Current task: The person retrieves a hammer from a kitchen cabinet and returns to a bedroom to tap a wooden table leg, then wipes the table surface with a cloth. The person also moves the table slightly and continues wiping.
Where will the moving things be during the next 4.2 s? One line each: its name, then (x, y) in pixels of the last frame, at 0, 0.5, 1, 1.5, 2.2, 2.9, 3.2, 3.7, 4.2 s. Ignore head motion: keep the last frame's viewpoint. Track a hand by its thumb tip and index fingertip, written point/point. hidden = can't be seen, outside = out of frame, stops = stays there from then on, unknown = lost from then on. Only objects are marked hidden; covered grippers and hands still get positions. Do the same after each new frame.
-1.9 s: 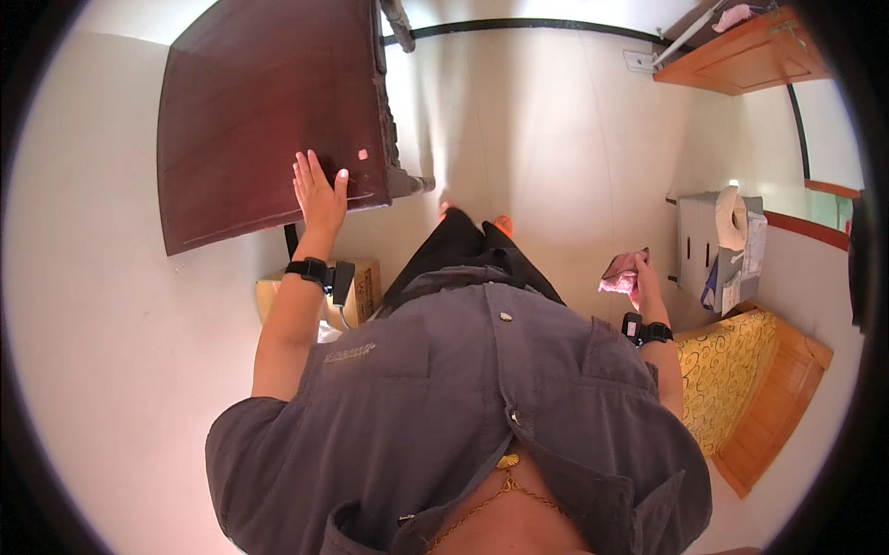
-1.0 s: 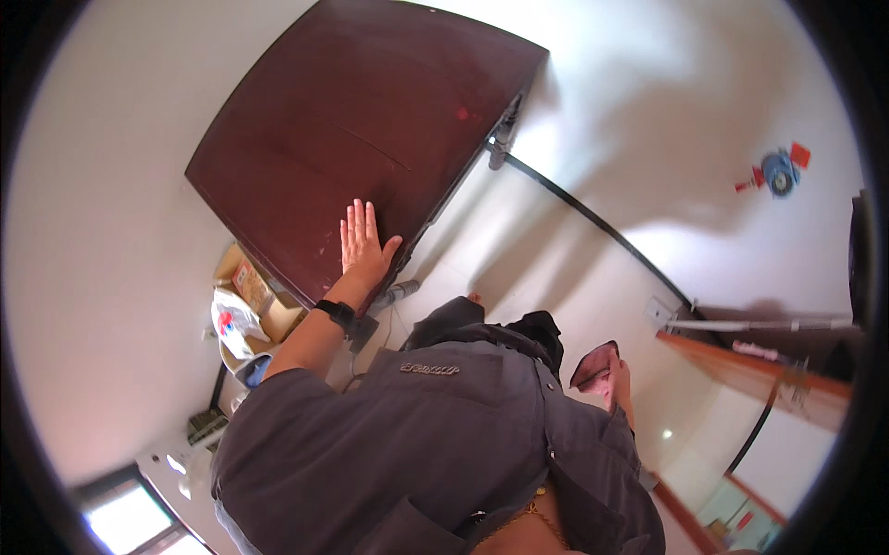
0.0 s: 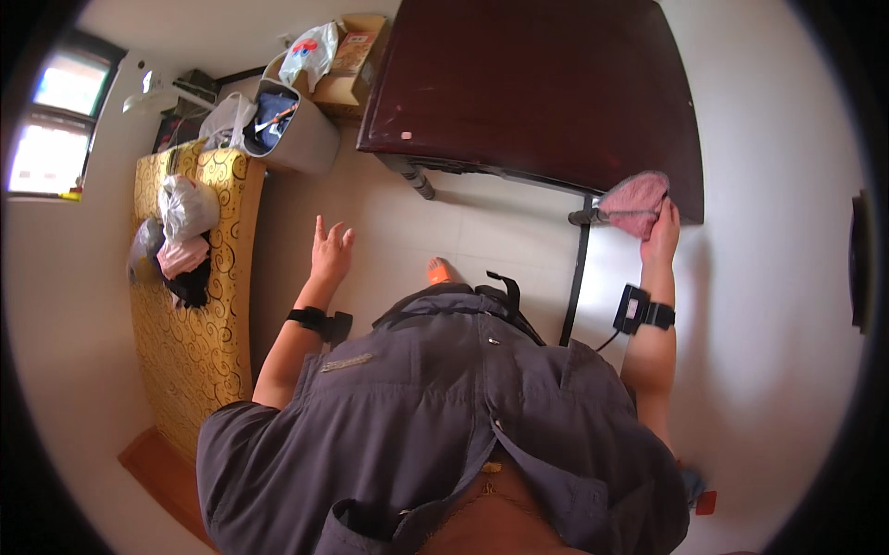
pink cleaning cloth: (633, 203) (538, 103) (393, 118) (392, 129) (685, 178) (669, 99) (657, 59) outside (398, 73)
left hand: (350, 233)/(340, 224) (317, 264)/(309, 263) (374, 243)/(362, 241) (384, 256)/(373, 257) (385, 171)/(362, 147) (423, 169)/(385, 120) (427, 174)/(388, 121) (433, 175)/(394, 124) (441, 152)/(403, 117)
right hand: (669, 197)/(661, 192) (508, 107)/(531, 85) (395, 153)/(375, 120) (412, 150)/(385, 135) (676, 182)/(693, 174) (656, 102)/(667, 92) (642, 50)/(663, 53) (470, 1)/outside (402, 104)/(387, 71)

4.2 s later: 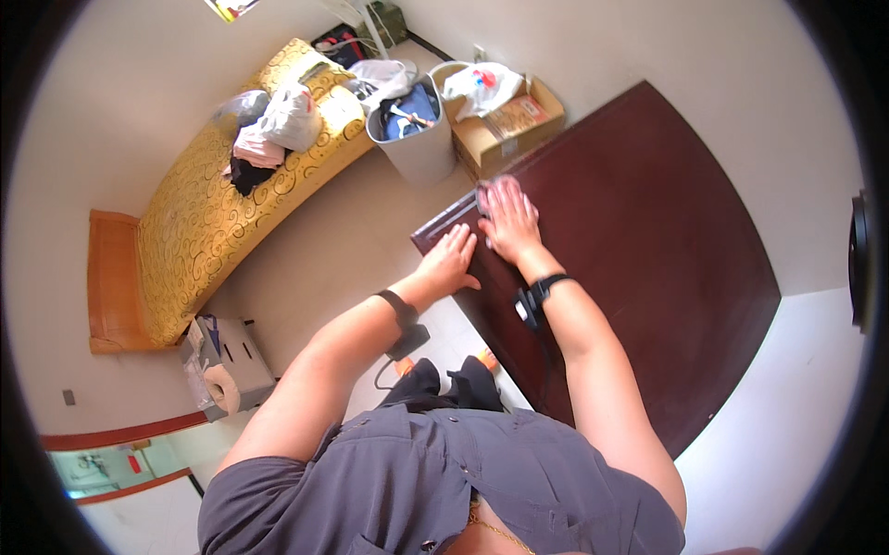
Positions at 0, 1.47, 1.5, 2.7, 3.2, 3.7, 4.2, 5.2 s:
pink cleaning cloth: (500, 197) (458, 331) (456, 341) (339, 302) (344, 268) (279, 204) (208, 238) (198, 242)
left hand: (474, 288)/(472, 237) (289, 362)/(286, 360) (290, 362)/(287, 360) (270, 401)/(276, 405) (230, 366)/(236, 368) (148, 343)/(168, 347) (182, 354)/(186, 354) (235, 364)/(248, 359)
right hand: (482, 224)/(493, 189) (454, 318)/(444, 309) (452, 325)/(443, 316) (324, 264)/(335, 273) (322, 263)/(326, 242) (263, 207)/(265, 196) (195, 247)/(201, 237) (190, 241)/(193, 234)

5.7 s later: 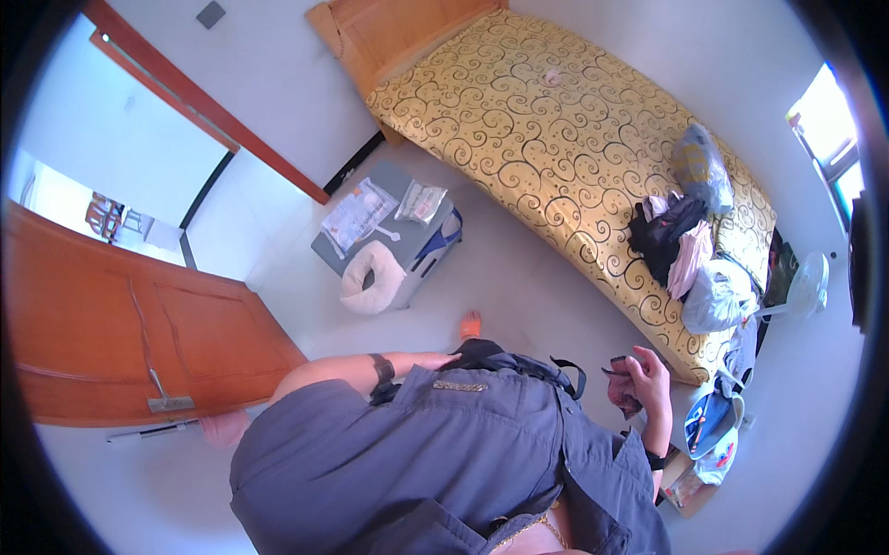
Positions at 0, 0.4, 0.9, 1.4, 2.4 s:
pink cleaning cloth: (624, 387) (639, 374) (645, 387) (641, 382) (657, 383)
left hand: (451, 368)/(454, 376) (509, 315)/(496, 317) (391, 349)/(382, 353) (338, 358)/(333, 366) (658, 362)/(654, 366)
right hand: (631, 361)/(636, 350) (668, 349)/(658, 342) (668, 363)/(657, 359) (663, 355)/(652, 353) (688, 366)/(681, 359)

